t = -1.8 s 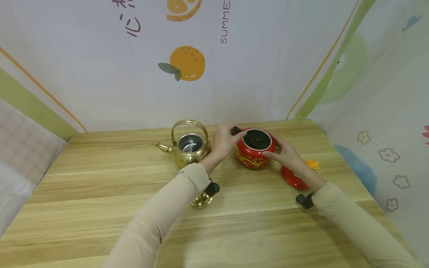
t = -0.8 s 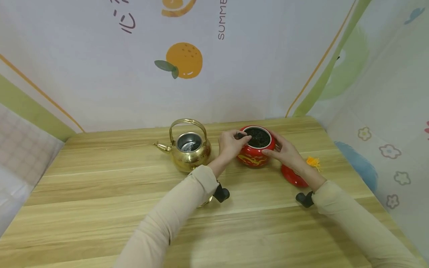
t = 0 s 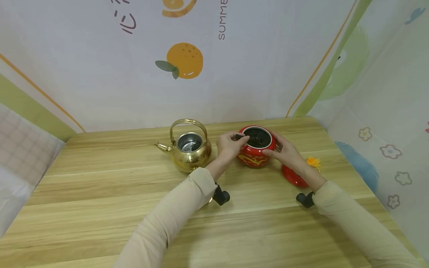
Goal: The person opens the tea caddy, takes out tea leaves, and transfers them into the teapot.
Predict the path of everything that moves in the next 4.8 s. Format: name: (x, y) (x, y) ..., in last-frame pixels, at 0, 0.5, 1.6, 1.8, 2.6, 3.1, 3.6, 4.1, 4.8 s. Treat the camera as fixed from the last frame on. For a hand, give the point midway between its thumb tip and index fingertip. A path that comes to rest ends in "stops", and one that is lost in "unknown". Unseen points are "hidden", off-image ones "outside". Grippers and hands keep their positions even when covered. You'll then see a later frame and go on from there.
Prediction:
dark tea scoop: (241, 138) (239, 138) (240, 136) (239, 136) (235, 135) (214, 135) (184, 141) (168, 145) (167, 144)
scoopful of tea leaves: hidden hidden (256, 136) (257, 136) (256, 134) (236, 131) (207, 136) (189, 140) (188, 140)
left hand: (245, 137) (242, 137) (232, 133) (231, 133) (225, 132) (200, 133) (169, 141) (153, 145) (151, 142)
right hand: (263, 140) (263, 140) (263, 140) (263, 140) (268, 140) (246, 143) (224, 145) (212, 145) (199, 144)

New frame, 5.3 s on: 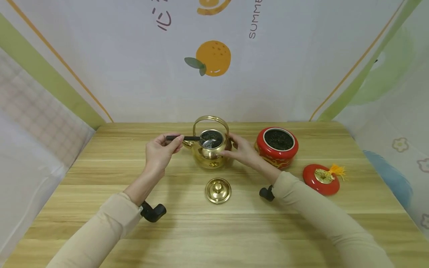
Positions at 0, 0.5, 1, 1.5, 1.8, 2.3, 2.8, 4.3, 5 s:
dark tea scoop: (191, 138) (194, 137) (197, 138) (196, 138) (196, 138) (188, 139) (163, 149) (163, 172) (165, 175)
left hand: (178, 136) (181, 134) (185, 136) (187, 137) (188, 139) (180, 138) (150, 149) (151, 184) (155, 187)

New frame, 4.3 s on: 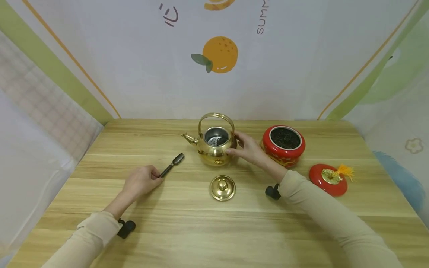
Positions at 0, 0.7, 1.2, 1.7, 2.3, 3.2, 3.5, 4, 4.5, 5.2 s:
gold teapot lid: (223, 188) (223, 188) (223, 188) (223, 188) (224, 188) (206, 154) (209, 139) (214, 137) stops
left hand: (157, 180) (160, 182) (185, 173) (221, 182) (223, 187) (200, 150) (202, 135) (209, 129) (213, 127) (214, 130)

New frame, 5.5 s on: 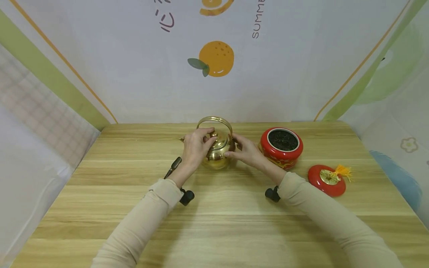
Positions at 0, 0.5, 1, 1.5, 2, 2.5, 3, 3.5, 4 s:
left hand: (213, 133) (213, 134) (209, 135) (218, 144) (252, 157) (260, 148) (265, 145) (268, 143) (269, 143)
right hand: (223, 143) (223, 143) (225, 144) (241, 155) (277, 166) (321, 163) (328, 174) (330, 177) (330, 179)

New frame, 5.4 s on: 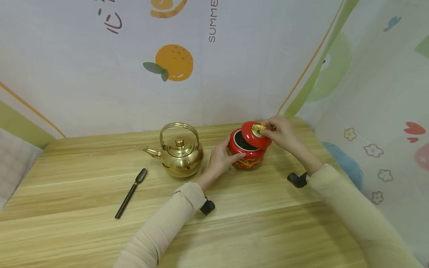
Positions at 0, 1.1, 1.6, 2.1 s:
red tea caddy lid with tassel: (257, 134) (248, 138) stops
right hand: (259, 131) (249, 134) stops

